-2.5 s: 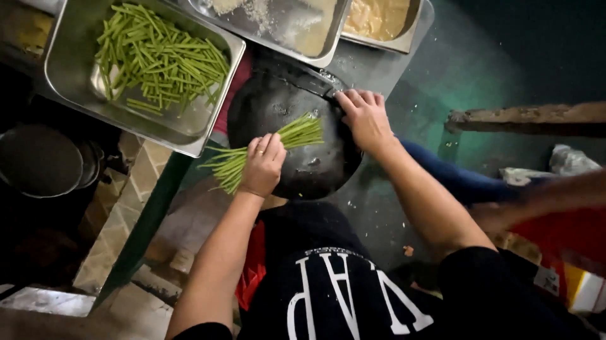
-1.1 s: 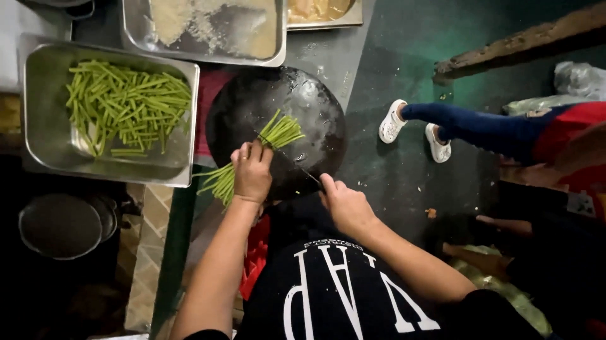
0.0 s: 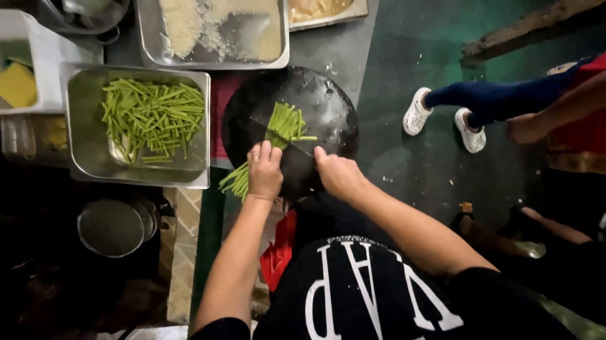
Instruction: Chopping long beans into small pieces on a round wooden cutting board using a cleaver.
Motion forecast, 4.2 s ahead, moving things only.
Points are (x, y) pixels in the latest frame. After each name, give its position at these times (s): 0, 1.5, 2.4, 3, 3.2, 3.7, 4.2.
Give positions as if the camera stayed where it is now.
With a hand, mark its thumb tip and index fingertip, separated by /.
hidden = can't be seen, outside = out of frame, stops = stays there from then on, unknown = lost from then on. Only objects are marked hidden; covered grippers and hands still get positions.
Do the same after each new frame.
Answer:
black-handled cleaver: (287, 141) (298, 165) (300, 165) (287, 185) (286, 185) (277, 170) (265, 160)
bunch of long green beans: (263, 154) (256, 176) (252, 178) (249, 181) (249, 181) (242, 185) (247, 186)
left hand: (275, 157)/(277, 156) (283, 160)/(274, 162) (277, 176)/(266, 170) (274, 174)/(267, 171) (273, 172)/(266, 169) (274, 170)/(266, 170) (276, 175)/(270, 171)
right hand: (320, 168)/(323, 159) (334, 188)/(336, 180) (339, 188)/(337, 180) (335, 205)/(330, 200) (332, 210)/(328, 204) (310, 194)/(309, 183) (300, 177)/(303, 169)

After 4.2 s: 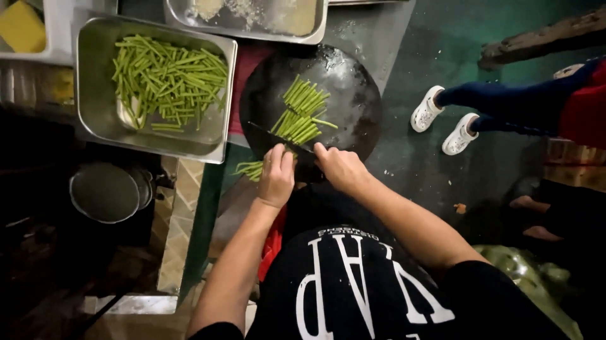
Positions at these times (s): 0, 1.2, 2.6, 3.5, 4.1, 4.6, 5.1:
black-handled cleaver: (286, 142) (335, 76) (334, 80) (334, 80) (334, 80) (331, 72) (364, 89)
bunch of long green beans: (265, 166) (283, 171) (286, 175) (292, 181) (301, 170) (274, 184) (272, 191)
left hand: (296, 159)/(290, 154) (321, 159)/(310, 157) (279, 176)/(275, 165) (308, 201)/(287, 178) (308, 184)/(289, 177) (273, 173)/(272, 173) (267, 175)/(268, 173)
right hand: (318, 163)/(322, 155) (363, 109)/(360, 91) (307, 164)/(308, 164) (308, 152)/(314, 155) (315, 155)/(316, 155) (367, 105)/(358, 88) (392, 133)/(394, 114)

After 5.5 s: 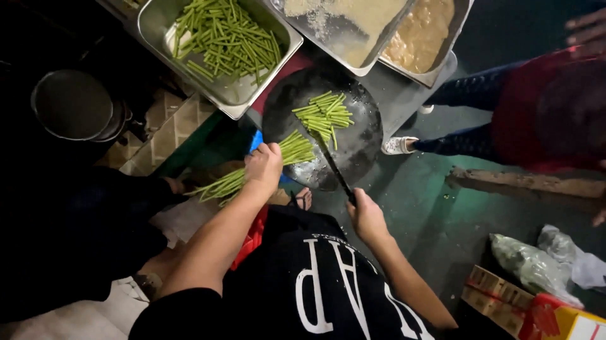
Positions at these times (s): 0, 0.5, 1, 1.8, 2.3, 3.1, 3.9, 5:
black-handled cleaver: (330, 161) (328, 157) (301, 164) (302, 155) (301, 154) (290, 144) (338, 128) (351, 177)
bunch of long green beans: (258, 167) (261, 170) (259, 170) (257, 160) (252, 162) (251, 158) (272, 172) (282, 177)
left hand: (265, 149)/(267, 150) (270, 150)/(270, 152) (270, 147)/(270, 154) (274, 136)/(275, 143) (270, 145)/(268, 148) (268, 146)/(265, 142) (295, 166)/(305, 152) (284, 177)/(297, 154)
right hand: (349, 205)/(353, 194) (341, 202)/(346, 192) (320, 202)/(326, 197) (328, 198)/(327, 192) (324, 194)/(322, 190) (306, 177)/(311, 171) (345, 168)/(355, 166) (362, 216)/(371, 214)

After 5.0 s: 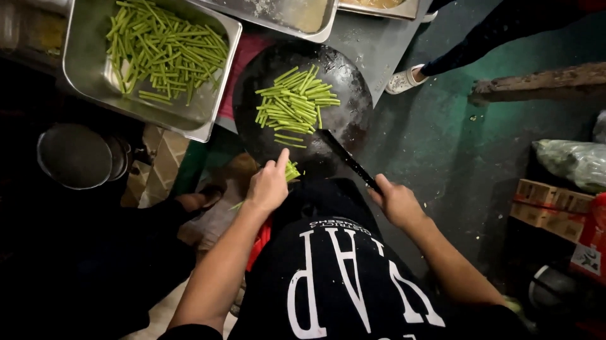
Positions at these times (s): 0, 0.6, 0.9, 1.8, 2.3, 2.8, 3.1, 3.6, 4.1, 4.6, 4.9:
black-handled cleaver: (347, 158) (357, 126) (350, 88) (345, 86) (349, 90) (338, 79) (330, 72) (298, 106) (272, 166) (295, 159) (321, 130)
bunch of long green beans: (276, 179) (253, 188) (238, 188) (181, 185) (181, 148) (173, 219) (203, 264) (247, 235) (242, 231) (234, 244) (194, 271)
steel pan of cut beans: (151, 60) (151, 60) (151, 60) (151, 60) (158, 53) (154, 150) (201, 203) (256, 182) (250, 184) (245, 192) (200, 213)
left hand: (278, 180)/(285, 151) (271, 180)/(266, 176) (250, 170)/(249, 171) (137, 139)/(149, 158) (153, 103)/(149, 115) (152, 196)/(137, 196) (196, 238)/(188, 239) (244, 212)/(243, 219) (242, 218)/(241, 221) (231, 225)/(229, 229) (193, 249)/(185, 252)
right hand: (371, 194)/(380, 189) (371, 165)/(377, 158) (370, 135)/(380, 131) (366, 122)/(374, 112) (361, 132)/(371, 122) (366, 120)/(370, 107) (352, 100)/(361, 96) (333, 133)/(336, 124) (304, 176)/(299, 166) (316, 164)/(319, 152) (341, 164)/(345, 150)

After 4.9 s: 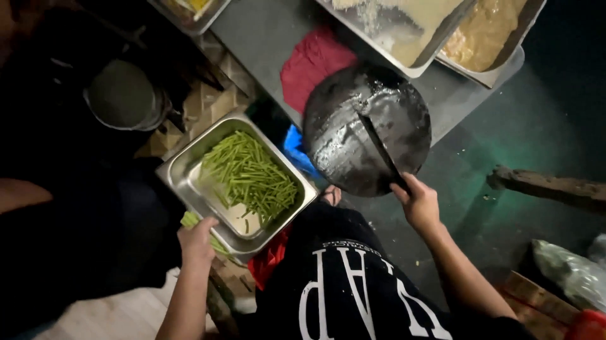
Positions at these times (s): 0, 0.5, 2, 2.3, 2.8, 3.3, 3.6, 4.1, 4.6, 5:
black-handled cleaver: (381, 151) (397, 149) (398, 101) (402, 101) (402, 101) (395, 97) (397, 110) (389, 158) (376, 152) (370, 135)
bunch of long green beans: (210, 238) (225, 158) (323, 141) (332, 137) (325, 138) (336, 136) (335, 140) stops
steel pan of cut beans: (239, 185) (251, 91) (275, 37) stops
left hand: (219, 217)/(206, 217) (231, 128)/(212, 122) (378, 130)/(378, 131) (385, 131)/(381, 128) (368, 151)/(390, 108) (361, 144)/(360, 122) (358, 148)/(359, 126) (358, 151)/(360, 127) (362, 151)/(355, 136) (353, 143)/(355, 139)
right hand: (390, 187)/(398, 175) (397, 189)/(407, 178) (412, 145)/(421, 125) (397, 139)/(399, 121) (386, 141)/(386, 122) (405, 146)/(412, 119) (420, 156)/(424, 130) (389, 204)/(399, 197) (379, 202)/(387, 200) (373, 179)/(380, 176)

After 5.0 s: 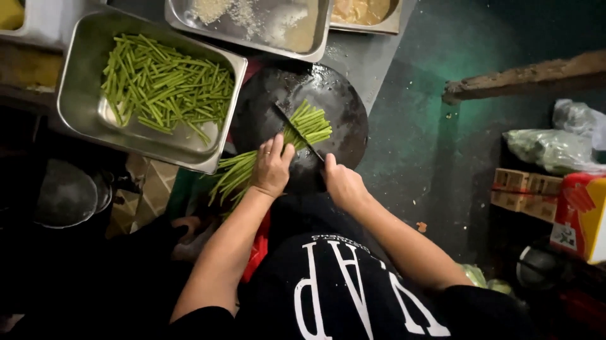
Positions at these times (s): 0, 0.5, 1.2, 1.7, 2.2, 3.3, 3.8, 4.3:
black-handled cleaver: (301, 135) (286, 119) (343, 153) (333, 158) (327, 166) (294, 144) (305, 128) (318, 153)
bunch of long green beans: (265, 159) (263, 177) (283, 166) (283, 167) (280, 166) (268, 177) (267, 165) (263, 160)
left hand: (288, 152)/(288, 146) (295, 171)/(298, 166) (325, 151)/(315, 149) (317, 171)/(305, 151) (305, 166)/(299, 158) (302, 161)/(297, 160) (301, 148)/(297, 144) (302, 141)/(286, 131)
right hand: (324, 174)/(330, 168) (312, 153)/(319, 144) (364, 192)/(370, 182) (359, 193)/(364, 187) (355, 203)/(360, 197) (325, 176)/(327, 167) (333, 162)/(340, 153) (342, 186)/(349, 180)

